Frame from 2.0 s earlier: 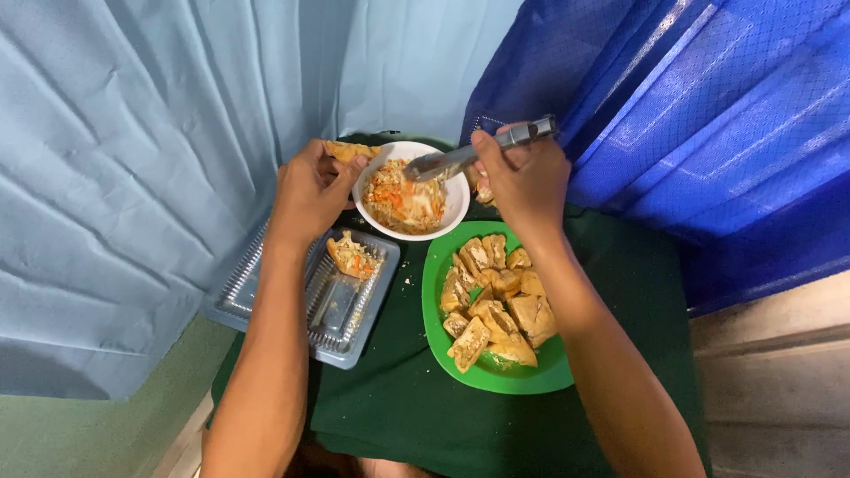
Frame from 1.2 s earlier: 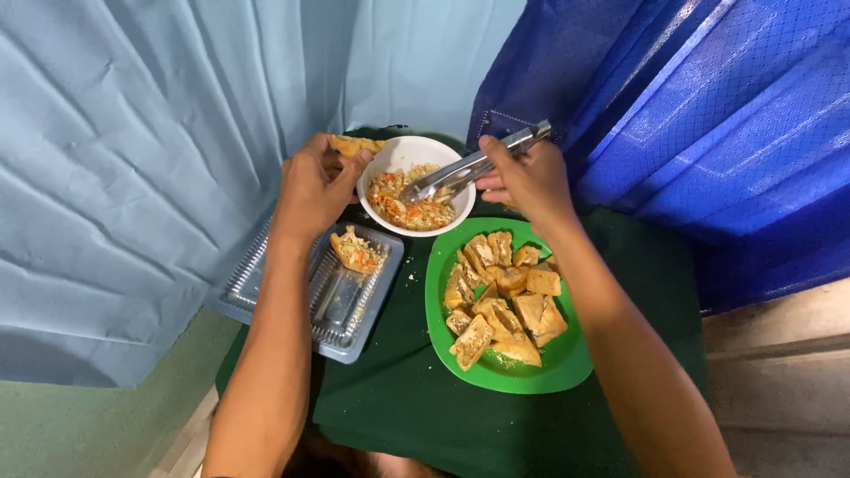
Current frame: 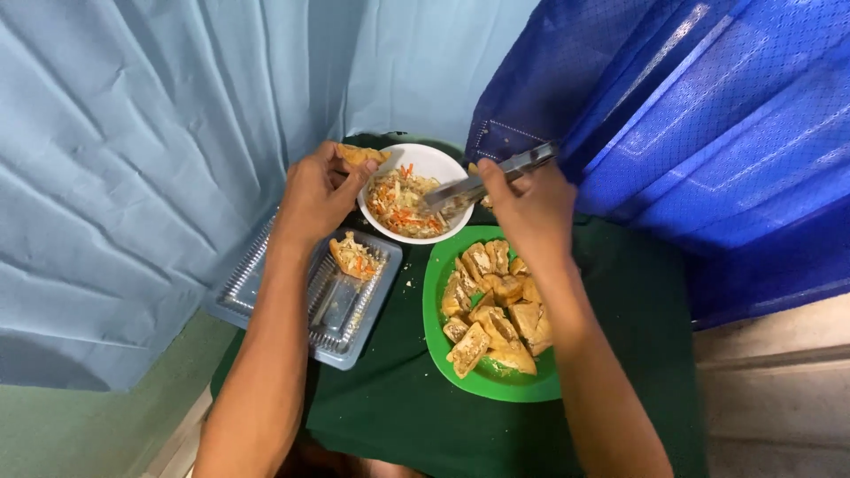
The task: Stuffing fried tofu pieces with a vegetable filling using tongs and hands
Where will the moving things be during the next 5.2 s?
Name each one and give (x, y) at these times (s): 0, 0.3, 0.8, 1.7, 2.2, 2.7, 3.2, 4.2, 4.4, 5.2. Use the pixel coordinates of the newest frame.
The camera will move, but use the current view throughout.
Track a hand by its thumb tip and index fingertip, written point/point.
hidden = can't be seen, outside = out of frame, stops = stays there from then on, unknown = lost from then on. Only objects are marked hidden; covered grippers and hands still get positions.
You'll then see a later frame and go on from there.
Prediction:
metal tongs: (487, 179) (479, 182) (475, 190) (474, 169) (460, 177) (512, 138) (501, 141) (478, 157) (489, 162) (464, 154)
slit fried tofu piece: (360, 155) (361, 153) (362, 156) (365, 152) (368, 155) (383, 167) (385, 167) (375, 160) stops
left hand: (372, 161)/(349, 175) (372, 160)/(352, 171) (372, 158)/(350, 173) (371, 171)/(352, 152) (372, 169)/(351, 145) (382, 186)/(371, 156) (382, 185)/(370, 155) (378, 176)/(358, 151) (377, 175)/(358, 153) (372, 169)/(350, 151)
right hand: (486, 165)/(505, 177) (484, 169)/(486, 178) (466, 193)/(472, 185) (469, 176)/(479, 160) (458, 183)/(465, 165) (529, 127)/(539, 120) (509, 133)/(517, 122) (467, 157)/(486, 147) (489, 149)/(499, 160) (459, 154)/(475, 141)

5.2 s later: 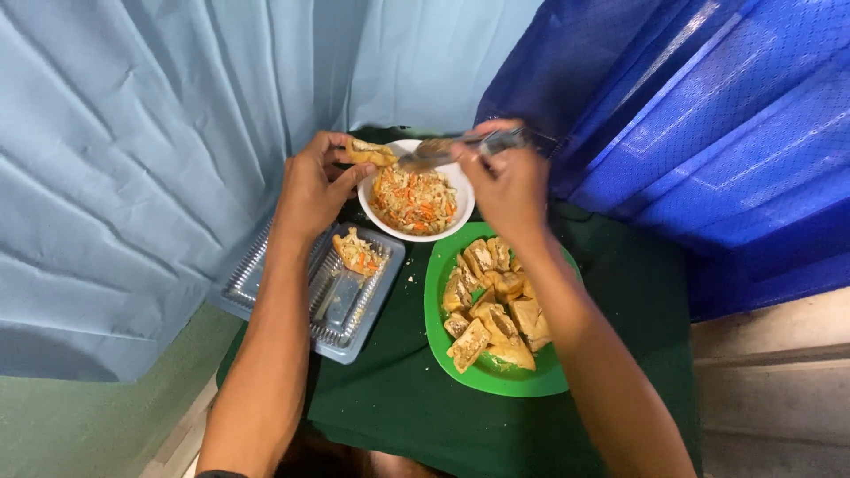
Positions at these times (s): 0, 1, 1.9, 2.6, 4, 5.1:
metal tongs: (462, 150) (484, 162) (483, 156) (506, 138) (496, 145) (487, 156)
right hand: (457, 151)/(473, 137) (483, 147)/(497, 162) (484, 145)/(497, 146) (502, 138)/(515, 124) (499, 138)/(515, 126) (484, 149)/(500, 139)

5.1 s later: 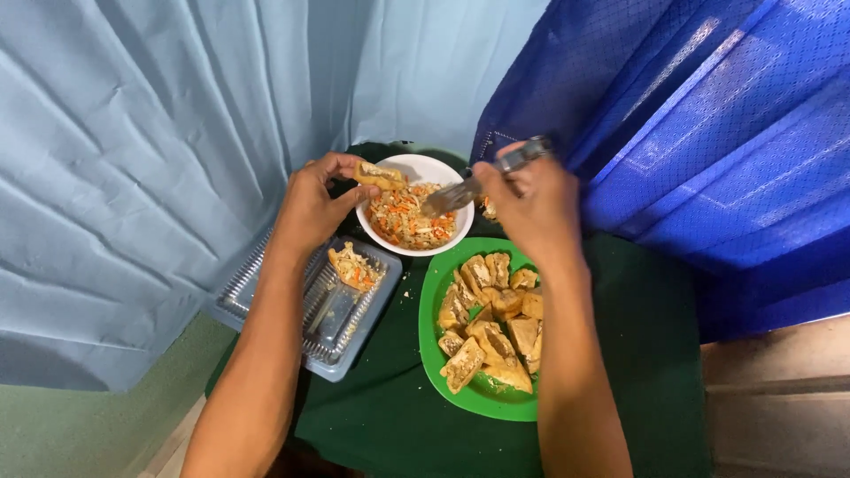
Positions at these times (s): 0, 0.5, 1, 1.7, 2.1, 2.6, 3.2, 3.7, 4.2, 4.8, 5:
metal tongs: (486, 177) (469, 177) (483, 171) (464, 177) (463, 175) (491, 168) (485, 176) (492, 159) (472, 166) (495, 169) (475, 178)
right hand: (483, 170)/(499, 160) (463, 176)/(477, 167) (482, 163)/(496, 159) (459, 177)/(473, 167) (466, 164)/(476, 158) (494, 167)/(504, 157) (486, 172)/(493, 166) (502, 144)/(510, 139) (469, 162)/(482, 148) (497, 166)/(506, 156) (473, 178)/(482, 162)

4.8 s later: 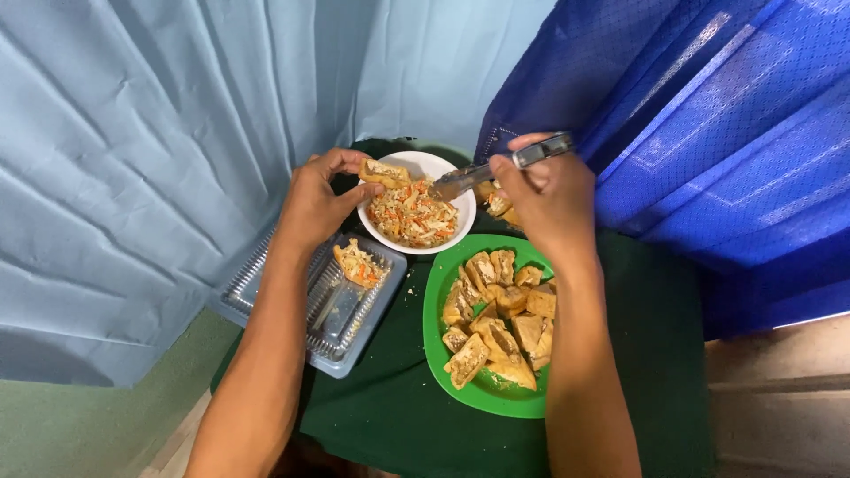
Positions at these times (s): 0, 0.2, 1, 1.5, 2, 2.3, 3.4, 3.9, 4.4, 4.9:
metal tongs: (501, 165) (480, 173) (496, 155) (495, 164) (486, 151) (478, 156) (457, 190) (483, 186) (474, 188) (463, 181)
right hand: (503, 161)/(512, 151) (478, 173)/(487, 157) (499, 142)/(510, 136) (489, 163)/(501, 154) (495, 139)/(505, 130) (485, 148)/(496, 139) (461, 179)/(468, 180) (488, 166)/(501, 181) (481, 170)/(491, 174) (470, 172)/(479, 163)

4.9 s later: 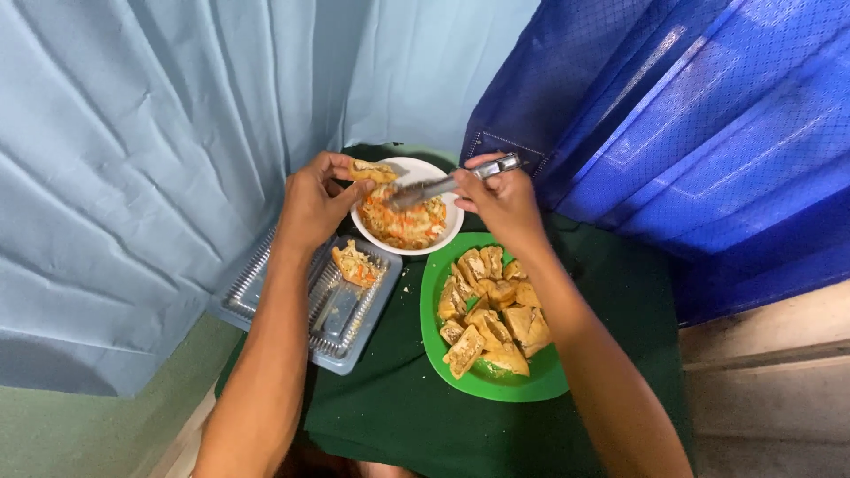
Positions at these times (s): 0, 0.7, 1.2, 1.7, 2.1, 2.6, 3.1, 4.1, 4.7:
metal tongs: (453, 182) (450, 188) (451, 188) (459, 188) (504, 170) (471, 180) (503, 162) (484, 179) (502, 173)
right hand: (460, 173)/(467, 165) (452, 178)/(461, 177) (454, 186)/(462, 174) (461, 179)/(466, 185) (506, 166)/(514, 161) (463, 182)/(476, 165) (524, 152)/(527, 144) (475, 183)/(486, 167) (502, 173)/(515, 160)

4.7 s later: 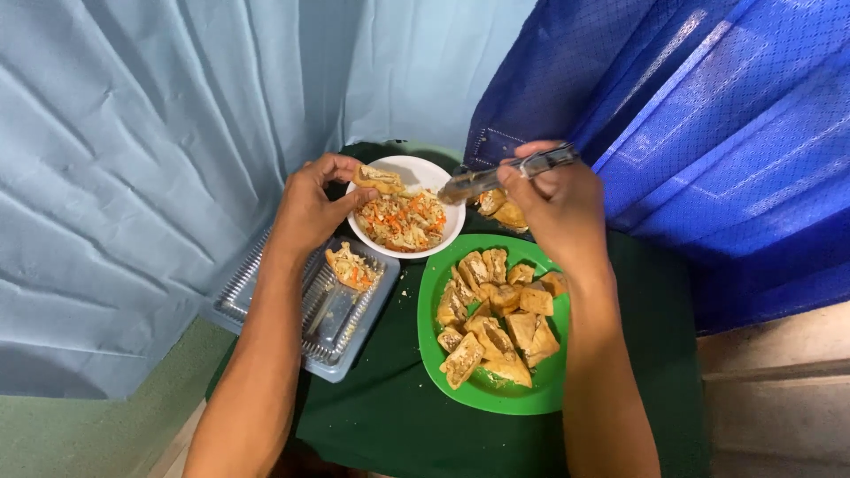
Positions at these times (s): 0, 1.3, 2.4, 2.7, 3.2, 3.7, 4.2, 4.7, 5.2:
metal tongs: (506, 173) (483, 181) (470, 187) (504, 168) (492, 162) (484, 171) (483, 180) (483, 177) (496, 160)
right hand: (506, 173)/(521, 159) (491, 175)/(506, 165) (458, 194)/(471, 177) (515, 159)/(523, 148) (508, 154)/(516, 143) (491, 170)/(502, 153) (487, 178)/(500, 167) (487, 174)/(496, 163) (506, 152)/(520, 139)

